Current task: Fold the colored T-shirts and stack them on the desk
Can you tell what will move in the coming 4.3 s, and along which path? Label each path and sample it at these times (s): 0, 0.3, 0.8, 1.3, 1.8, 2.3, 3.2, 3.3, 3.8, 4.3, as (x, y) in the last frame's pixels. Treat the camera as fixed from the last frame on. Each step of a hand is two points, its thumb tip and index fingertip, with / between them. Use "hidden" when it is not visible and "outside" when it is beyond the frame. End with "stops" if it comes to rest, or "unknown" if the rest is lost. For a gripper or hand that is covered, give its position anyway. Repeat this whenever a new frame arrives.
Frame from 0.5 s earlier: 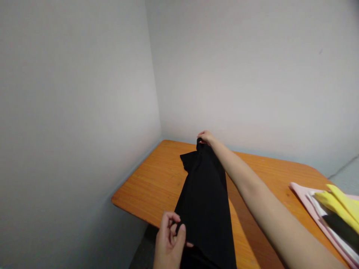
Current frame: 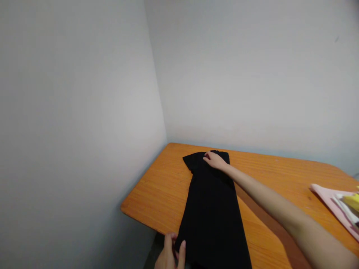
black T-shirt with white logo: (213, 208) (225, 208) (224, 207) (223, 202) (232, 202) (234, 211) (234, 211) (239, 232) (239, 205) (240, 209)
right hand: (203, 159)/(204, 157) (214, 174)/(217, 166) (205, 178)/(209, 166) (206, 177)/(210, 165) (194, 208)/(202, 187) (195, 243)/(197, 207) outside/(266, 265) outside (273, 186)/(269, 195) (270, 213)/(271, 208)

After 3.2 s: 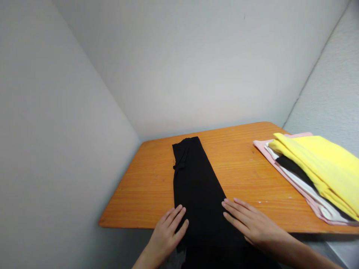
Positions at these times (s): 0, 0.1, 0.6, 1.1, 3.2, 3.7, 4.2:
black T-shirt with white logo: (199, 191) (202, 200) (200, 179) (201, 182) (295, 184) (178, 109) (140, 161)
stack of yellow, black and white shirts: (317, 173) (317, 173) (317, 173) (317, 173) hidden (181, 136) (140, 146)
pink T-shirt: (292, 182) (292, 182) (292, 182) (292, 182) hidden (209, 133) (163, 144)
left hand: (179, 228)/(190, 223) (182, 238)/(188, 231) (175, 168)/(173, 167) unknown
right hand: (246, 221)/(224, 215) (245, 234)/(232, 236) (216, 156)/(218, 163) (222, 176)/(224, 171) unknown

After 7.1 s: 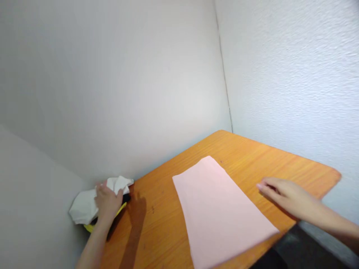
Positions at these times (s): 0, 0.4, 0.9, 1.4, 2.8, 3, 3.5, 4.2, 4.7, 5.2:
pink T-shirt: (219, 211) (208, 217) (197, 239) (194, 264) outside outside (224, 231) (199, 197) (208, 194) (208, 194)
left hand: (120, 189)/(107, 181) (192, 214)/(192, 207) (174, 250)/(175, 263) outside outside outside outside/(22, 251) (134, 165)/(131, 164) (162, 193)/(158, 188) (163, 183)/(159, 179)
right hand: (254, 188)/(263, 198) (221, 216)/(210, 212) (217, 227)/(227, 237) (212, 218)/(217, 215) (287, 220)/(280, 219) (296, 171)/(290, 176) unknown

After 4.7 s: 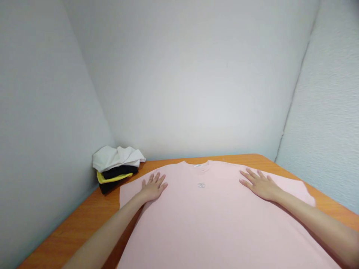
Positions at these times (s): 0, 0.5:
left hand: (166, 183)/(164, 176) (171, 175)/(169, 169)
right hand: (242, 181)/(241, 171) (238, 171)/(237, 164)

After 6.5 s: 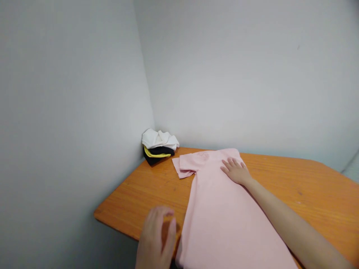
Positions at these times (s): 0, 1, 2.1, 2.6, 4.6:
pink T-shirt: (227, 209) (219, 184) (224, 190) (224, 194) (235, 225)
left hand: (173, 221)/(174, 216) (186, 153)/(185, 154) (180, 155)/(176, 158) (180, 154)/(178, 156) (206, 171)/(210, 164)
right hand: (223, 168)/(224, 161) (209, 154)/(207, 154) (215, 157)/(215, 153) (201, 167)/(204, 161) outside

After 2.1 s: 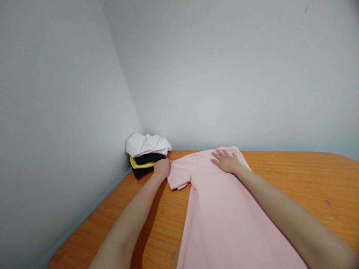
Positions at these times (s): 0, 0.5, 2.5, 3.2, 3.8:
pink T-shirt: (227, 205) (228, 210) outside outside outside
left hand: (171, 161)/(167, 165) (172, 160)/(170, 162) (201, 185)/(205, 173) outside outside
right hand: (213, 160)/(213, 154) (196, 175)/(200, 166) unknown

